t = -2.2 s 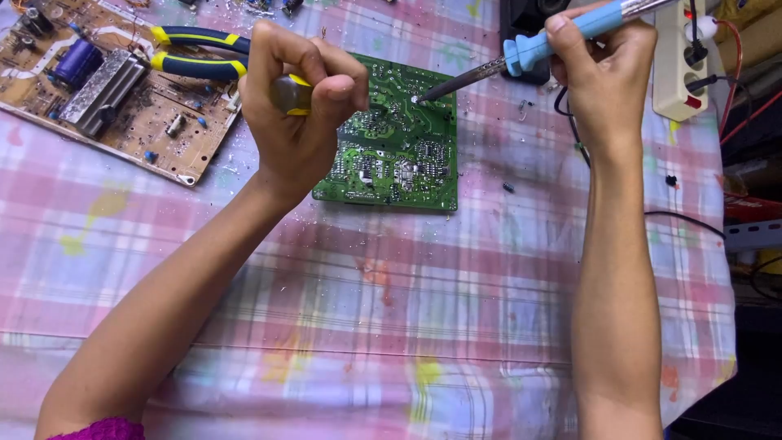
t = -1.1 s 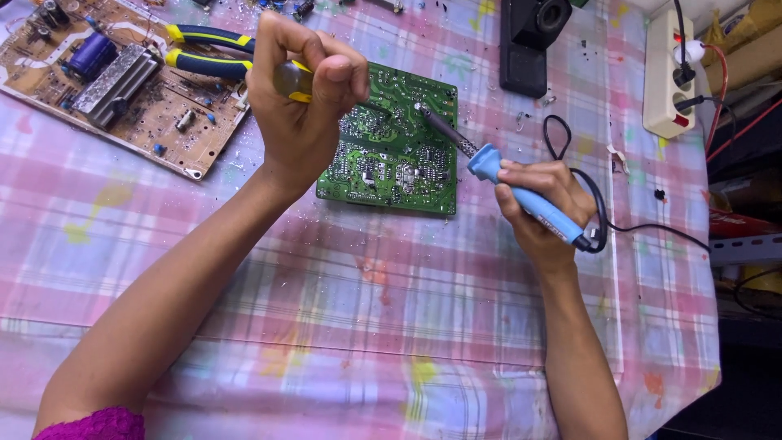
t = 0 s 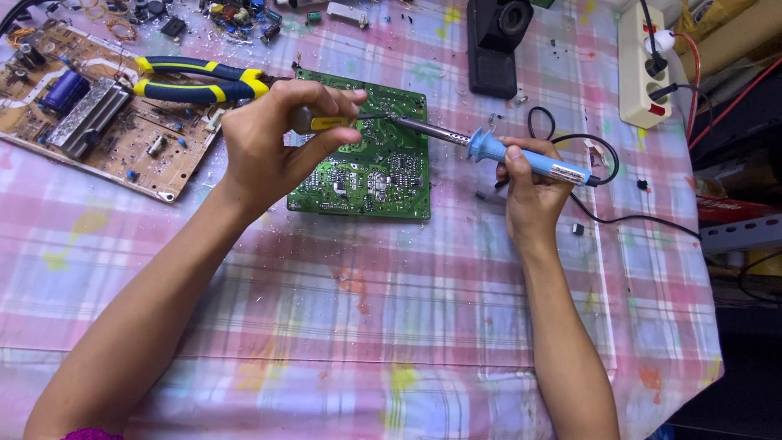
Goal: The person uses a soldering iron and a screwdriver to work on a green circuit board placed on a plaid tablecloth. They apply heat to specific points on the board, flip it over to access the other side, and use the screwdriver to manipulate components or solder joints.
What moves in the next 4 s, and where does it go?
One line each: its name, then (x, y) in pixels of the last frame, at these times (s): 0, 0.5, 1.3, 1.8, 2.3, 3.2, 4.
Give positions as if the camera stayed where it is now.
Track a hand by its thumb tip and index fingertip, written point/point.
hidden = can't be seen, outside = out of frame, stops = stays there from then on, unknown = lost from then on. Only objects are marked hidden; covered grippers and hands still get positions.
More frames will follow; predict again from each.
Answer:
blue soldering iron: (489, 147) (490, 145) (490, 148) (482, 151) (484, 152) (480, 153) (465, 165)
yellow-handled screwdriver: (335, 121) (346, 110) (343, 125) (337, 125) (335, 126) (331, 127) (328, 123)
left hand: (361, 134)/(333, 111) (355, 117)/(345, 92) (365, 147)/(336, 105) (361, 142)/(330, 106) (361, 144)/(332, 105) (362, 148)/(331, 115) (361, 144)/(333, 108)
right hand: (512, 149)/(511, 146) (514, 145)/(511, 140) (512, 149)/(509, 147) (504, 157)/(499, 153) (507, 156)/(503, 153) (503, 158)/(500, 156) (478, 181)/(480, 175)

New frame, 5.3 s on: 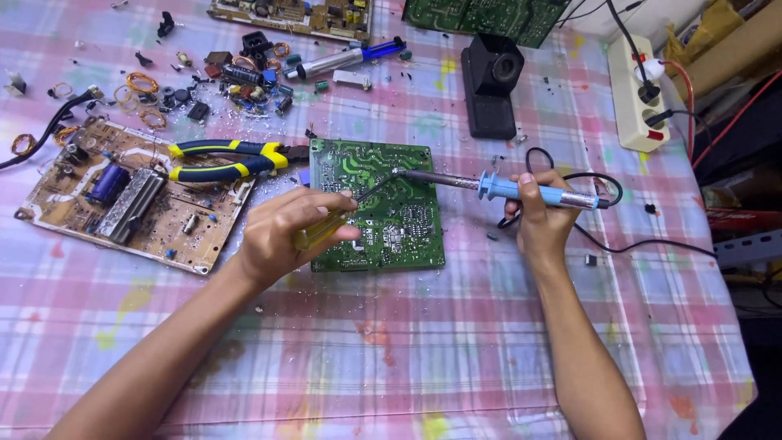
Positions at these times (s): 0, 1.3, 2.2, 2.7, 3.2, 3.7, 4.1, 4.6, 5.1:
yellow-handled screwdriver: (342, 214) (348, 224) (350, 223) (350, 226) (350, 226) (352, 226) (356, 231) (353, 228) (347, 221)
left hand: (358, 225)/(327, 215) (363, 232)/(335, 225) (365, 231)/(335, 224) (368, 237)/(341, 229) (368, 236)/(341, 230) (371, 235)/(344, 228) (374, 240)/(348, 234) (371, 239)/(346, 236) (364, 229)/(338, 221)
right hand: (525, 170)/(521, 187) (524, 165)/(520, 181) (514, 173)/(518, 167) (531, 162)/(528, 165) (529, 163)/(526, 166) (524, 162)/(522, 168) stops

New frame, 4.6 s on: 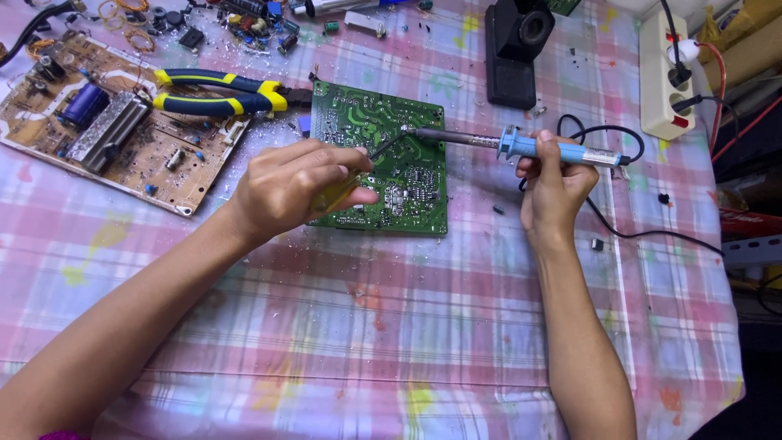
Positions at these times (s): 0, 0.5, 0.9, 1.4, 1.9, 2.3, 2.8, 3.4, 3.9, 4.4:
blue soldering iron: (519, 144) (518, 144) (518, 145) (523, 144) (520, 144) (519, 143) (501, 73) (506, 72) (490, 74) (484, 77)
yellow-handled screwdriver: (354, 172) (349, 165) (348, 164) (344, 162) (344, 161) (345, 158) (334, 156) (334, 154) (336, 152) (338, 149)
left hand: (374, 188)/(346, 180) (367, 176)/(338, 163) (368, 176)/(338, 166) (369, 174)/(336, 161) (366, 171)/(335, 158) (367, 169)/(336, 156) (361, 175)/(336, 147) (367, 176)/(327, 150) (366, 172)/(327, 150) (364, 170)/(329, 144)
right hand: (542, 131)/(539, 142) (541, 131)/(537, 142) (547, 133)/(541, 141) (553, 132)/(545, 142) (550, 131)/(544, 141) (548, 127)/(543, 140) (514, 33)/(520, 49) (518, 51)/(527, 52) (501, 41)/(527, 60) (492, 49)/(510, 58)

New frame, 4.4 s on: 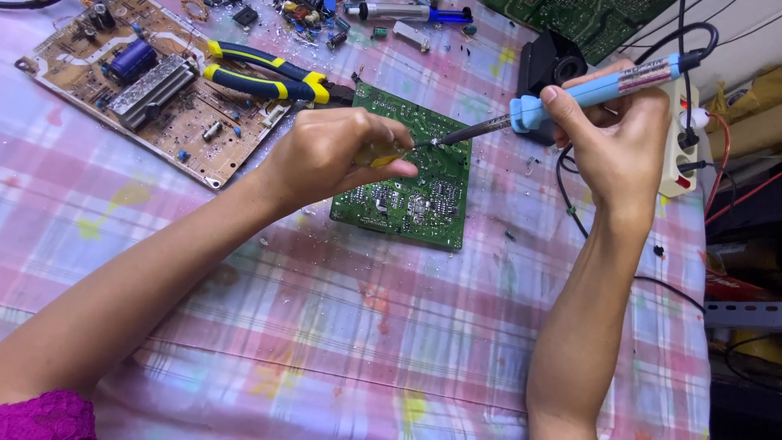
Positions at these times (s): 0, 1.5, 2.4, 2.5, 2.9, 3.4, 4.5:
blue soldering iron: (533, 111) (522, 107) (515, 107) (515, 107) (521, 112) (506, 196) (513, 206)
right hand: (546, 87)/(561, 98) (534, 77)/(550, 114) (520, 79)/(543, 94) (522, 79)/(541, 94) (534, 84)/(549, 95) (527, 195)/(540, 207) (531, 202)/(538, 217)

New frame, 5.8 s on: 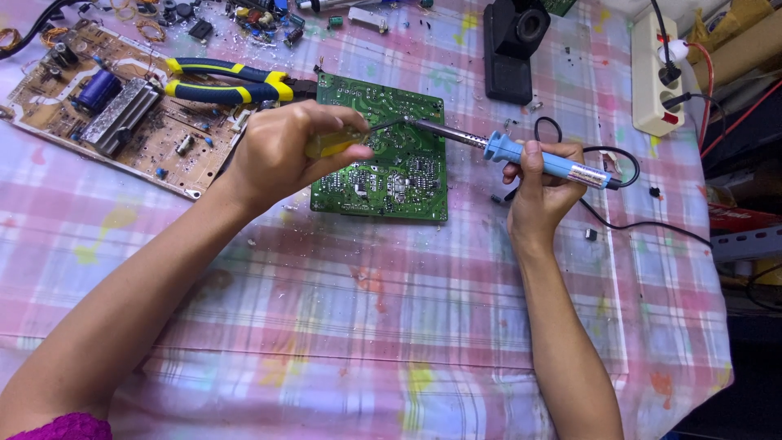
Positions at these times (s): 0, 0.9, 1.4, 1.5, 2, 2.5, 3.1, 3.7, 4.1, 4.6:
blue soldering iron: (506, 149) (513, 148) (508, 149) (509, 149) (506, 149) (497, 101) (461, 43) (466, 45) (466, 63) (471, 77)
yellow-handled screwdriver: (352, 138) (353, 142) (351, 142) (350, 142) (352, 141) (344, 129) (328, 128) (276, 62) (277, 62) (302, 91)
left hand: (370, 149)/(341, 127) (370, 154)/(341, 139) (372, 151)/(342, 137) (370, 153)/(341, 137) (372, 152)/(342, 135) (369, 151)/(341, 133) (369, 160)/(344, 133) (318, 101)/(318, 104) (290, 151)/(302, 128) (338, 172)/(308, 180)
right hand: (533, 136)/(539, 148) (539, 135)/(544, 148) (536, 136)/(541, 148) (537, 135)/(541, 148) (534, 136)/(539, 149) (518, 71)/(527, 90) (454, 24)/(469, 27) (461, 23)/(473, 21) (463, 47)/(477, 44) (467, 63)/(481, 61)

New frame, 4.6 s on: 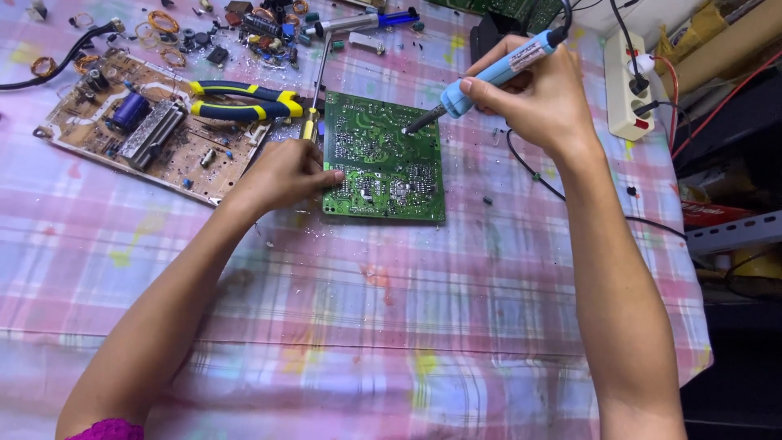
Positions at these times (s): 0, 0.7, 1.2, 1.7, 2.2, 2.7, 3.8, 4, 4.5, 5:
blue soldering iron: (463, 94) (468, 87) (482, 83) (480, 83) (504, 75) (486, 86) (586, 128) (613, 129) (597, 152) (588, 152)
green circuit board with a tan component side: (384, 159) (385, 154) (387, 150) (386, 149) (388, 140) (384, 142) (397, 96) (379, 78) (411, 175) (404, 169)
left hand: (347, 180)/(320, 188) (346, 170)/(327, 148) (344, 163)/(332, 141) (344, 161)/(333, 139) (341, 152)/(333, 128) (339, 152)/(331, 126) (330, 126)/(334, 100) (316, 116)/(318, 90) (389, 206)/(402, 210) (371, 208)/(387, 209)
right hand: (459, 83)/(471, 81) (467, 74)/(479, 72) (482, 63)/(492, 66) (480, 73)/(492, 64) (510, 56)/(523, 55) (487, 69)/(500, 69) (611, 124)/(606, 132) (643, 128)/(637, 134) (621, 156)/(618, 158) (613, 154)/(611, 157)

